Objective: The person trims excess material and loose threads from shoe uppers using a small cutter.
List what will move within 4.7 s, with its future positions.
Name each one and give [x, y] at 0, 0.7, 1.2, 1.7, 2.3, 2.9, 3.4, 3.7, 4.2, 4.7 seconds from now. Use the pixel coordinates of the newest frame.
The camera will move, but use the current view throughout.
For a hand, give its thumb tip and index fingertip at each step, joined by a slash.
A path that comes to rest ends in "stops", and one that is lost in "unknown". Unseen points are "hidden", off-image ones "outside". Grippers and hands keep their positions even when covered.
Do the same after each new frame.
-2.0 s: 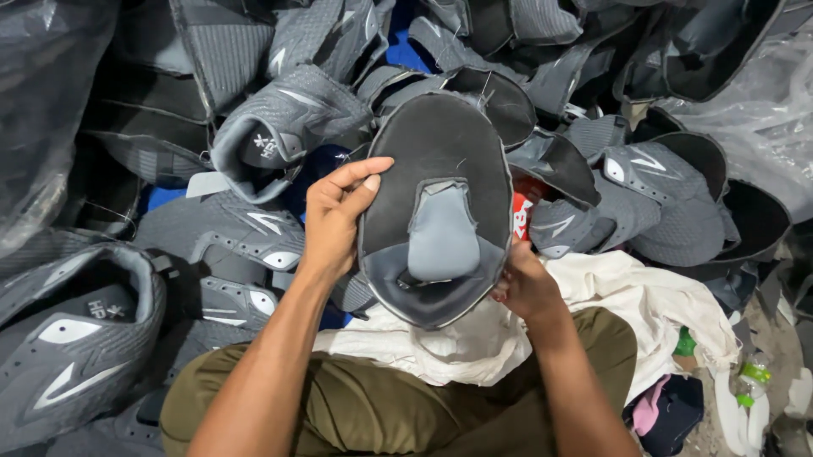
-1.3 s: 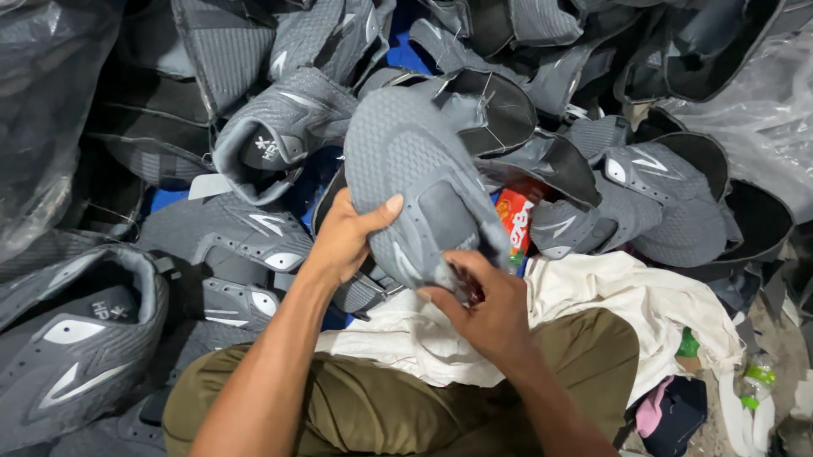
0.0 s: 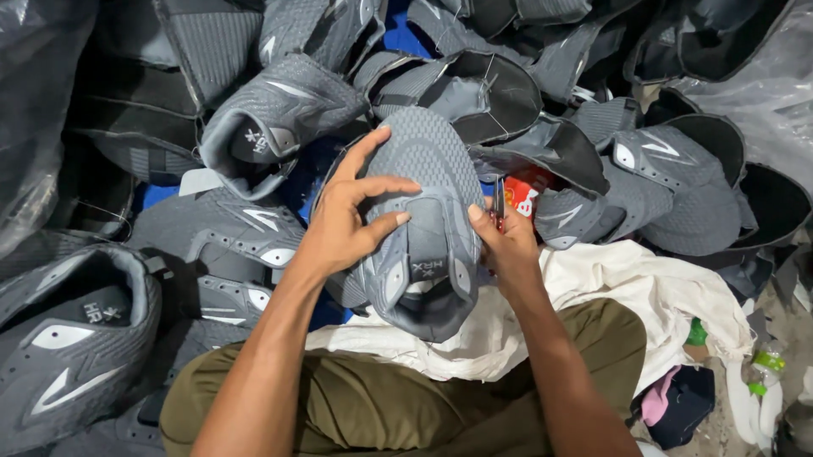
grey knit shoe upper: [419, 223] [404, 230] [404, 242] [410, 239] [406, 237] [398, 234] [396, 231] [396, 231] [413, 228] [531, 209]
red-handled thread snips: [499, 207] [485, 211] [473, 230] [470, 212] [437, 210] [433, 213] [411, 202] [415, 204] [470, 209] [630, 230]
left hand: [403, 221]/[412, 188] [420, 227]/[412, 210] [413, 233]/[403, 216] [396, 190]/[390, 198] [403, 195]/[393, 200] [391, 183]/[387, 191] [384, 176]/[382, 183] [376, 172]/[375, 179] [328, 150]/[330, 159] [376, 194]/[345, 150]
right hand: [474, 211]/[467, 212] [456, 219]/[451, 210] [439, 232]/[444, 219] [448, 215]/[455, 198] [421, 222]/[442, 188] [418, 225]/[448, 199] [396, 216]/[425, 188] [402, 215]/[429, 198] [467, 225]/[461, 229] [599, 235]/[597, 245]

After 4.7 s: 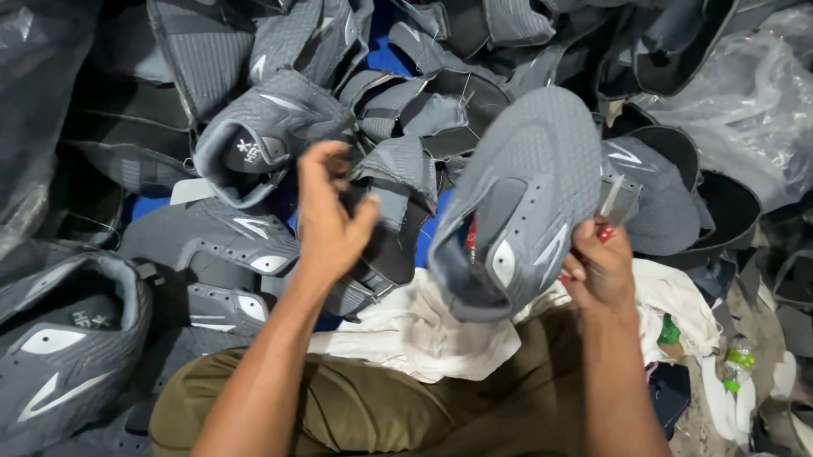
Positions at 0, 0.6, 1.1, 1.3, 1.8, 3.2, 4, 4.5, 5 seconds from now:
grey knit shoe upper: [518, 203] [426, 164] [442, 181] [437, 185] [409, 191] [431, 186] [447, 227] [457, 268] [518, 333]
red-handled thread snips: [610, 218] [511, 213] [520, 224] [514, 221] [509, 230] [501, 235] [528, 232] [535, 268] [564, 263]
left hand: [374, 191]/[344, 150] [374, 185]/[367, 170] [390, 193]/[399, 173] [396, 203]/[400, 169] [385, 199]/[379, 147] [320, 161]/[354, 194] [407, 250]/[419, 223] [424, 276]/[432, 250] [551, 364]/[543, 323]
right hand: [583, 224]/[581, 234] [481, 226]/[486, 212] [524, 203]/[510, 200] [515, 201]/[502, 199] [478, 227]/[479, 224] [475, 242]/[482, 248] [502, 239]/[518, 249] [513, 276]/[529, 292] [546, 276]/[545, 279]

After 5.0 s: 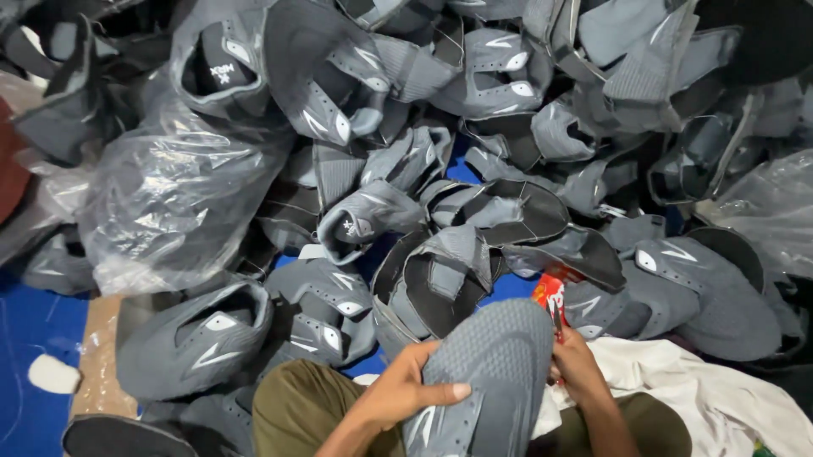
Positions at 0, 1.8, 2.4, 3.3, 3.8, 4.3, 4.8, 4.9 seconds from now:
red-handled thread snips: [558, 325] [538, 293] [537, 286] [520, 300] [428, 298] [304, 206] [463, 137] [490, 123]
grey knit shoe upper: [368, 220] [368, 220] [313, 211] [255, 247] [254, 267] [260, 261] [280, 251] [298, 232]
grey shoe upper with black lining: [394, 294] [394, 294] [394, 294] [394, 294] [394, 294] [350, 230] [404, 194] [419, 177]
right hand: [539, 338]/[539, 341] [522, 292]/[521, 290] [517, 283]/[514, 283] [506, 298]/[506, 294] [407, 313]/[417, 290] [318, 205]/[290, 183] [451, 138]/[482, 143] [462, 136]/[495, 140]

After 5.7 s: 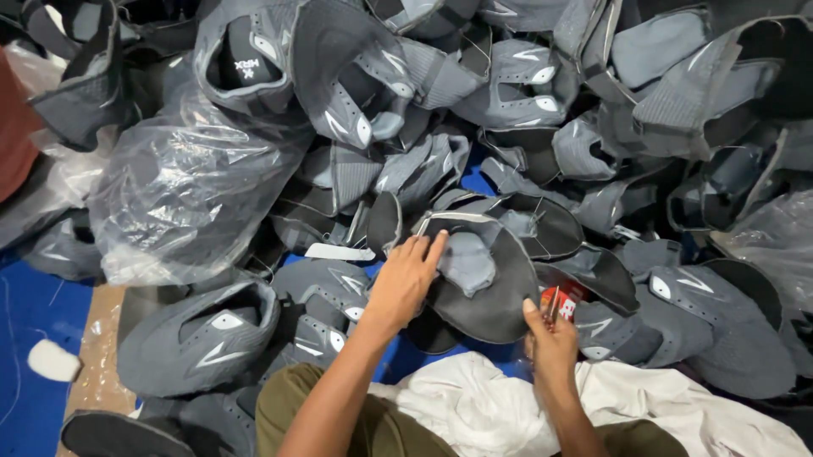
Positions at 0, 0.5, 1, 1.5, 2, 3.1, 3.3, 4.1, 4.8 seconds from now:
red-handled thread snips: [551, 312] [552, 325] [531, 348] [518, 342] [536, 339] [487, 283] [488, 284] [494, 294] [484, 295]
grey shoe upper with black lining: [473, 273] [472, 271] [474, 259] [475, 257] [468, 257] [461, 252] [462, 252] [463, 254] [453, 260]
left hand: [429, 265]/[435, 228] [431, 263]/[420, 261] [457, 282]/[457, 266] [474, 281]/[476, 268] [470, 275]/[466, 276] [470, 273]/[465, 276] [470, 273]/[464, 275] [446, 254]/[446, 259] [449, 289]/[442, 285]
right hand: [527, 306]/[532, 325] [532, 310]/[539, 324] [522, 323]/[528, 338] [503, 331]/[510, 351] [513, 344]/[521, 339] [489, 290]/[496, 281] [490, 290]/[497, 285] [488, 303]/[499, 288] [480, 304]/[490, 290]

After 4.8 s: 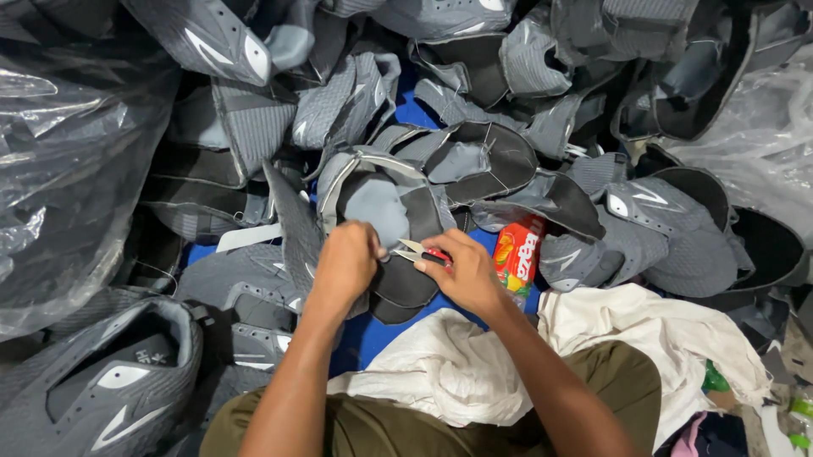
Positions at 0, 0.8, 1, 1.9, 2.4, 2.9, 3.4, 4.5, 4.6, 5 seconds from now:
red-handled thread snips: [422, 254] [414, 259] [414, 260] [418, 261] [418, 264] [429, 258] [421, 259] [416, 255] [416, 258] [438, 250]
left hand: [379, 252]/[370, 249] [363, 253]/[362, 255] [362, 255]/[362, 253] [375, 249]/[371, 248] [384, 249]/[377, 245] [380, 242]/[375, 245] [383, 243]/[377, 245] [384, 246]/[381, 250] [386, 246]/[383, 251] [378, 227]/[377, 233]
right hand: [419, 265]/[427, 246] [407, 273]/[416, 251] [407, 274]/[415, 253] [407, 268]/[414, 256] [407, 273]/[416, 256] [417, 267]/[427, 251] [410, 264]/[418, 253] [409, 260]/[418, 253] [408, 261]/[417, 253] [430, 252]/[433, 251]

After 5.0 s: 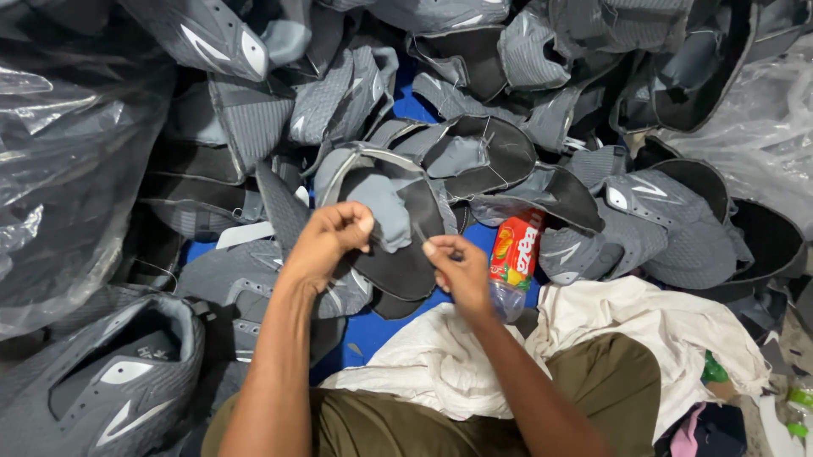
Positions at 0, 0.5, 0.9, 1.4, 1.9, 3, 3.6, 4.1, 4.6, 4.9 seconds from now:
red-handled thread snips: [434, 248] [450, 237] [430, 239] [438, 233] [449, 228] [416, 236] [446, 246] [432, 275] [434, 268] [420, 246]
left hand: [375, 225]/[374, 231] [338, 201]/[336, 205] [333, 205]/[330, 200] [397, 242]/[401, 228] [385, 227]/[382, 227] [377, 231]/[380, 226] [383, 237]/[385, 224] [377, 227]/[376, 217] [353, 216]/[355, 205] [371, 248]/[362, 219]
right hand: [427, 250]/[430, 249] [427, 242]/[433, 240] [414, 244]/[418, 242] [417, 239]/[422, 249] [423, 234]/[424, 234] [393, 252]/[402, 248] [428, 256]/[431, 261] [423, 294]/[444, 274] [422, 286]/[438, 262] [403, 254]/[415, 251]

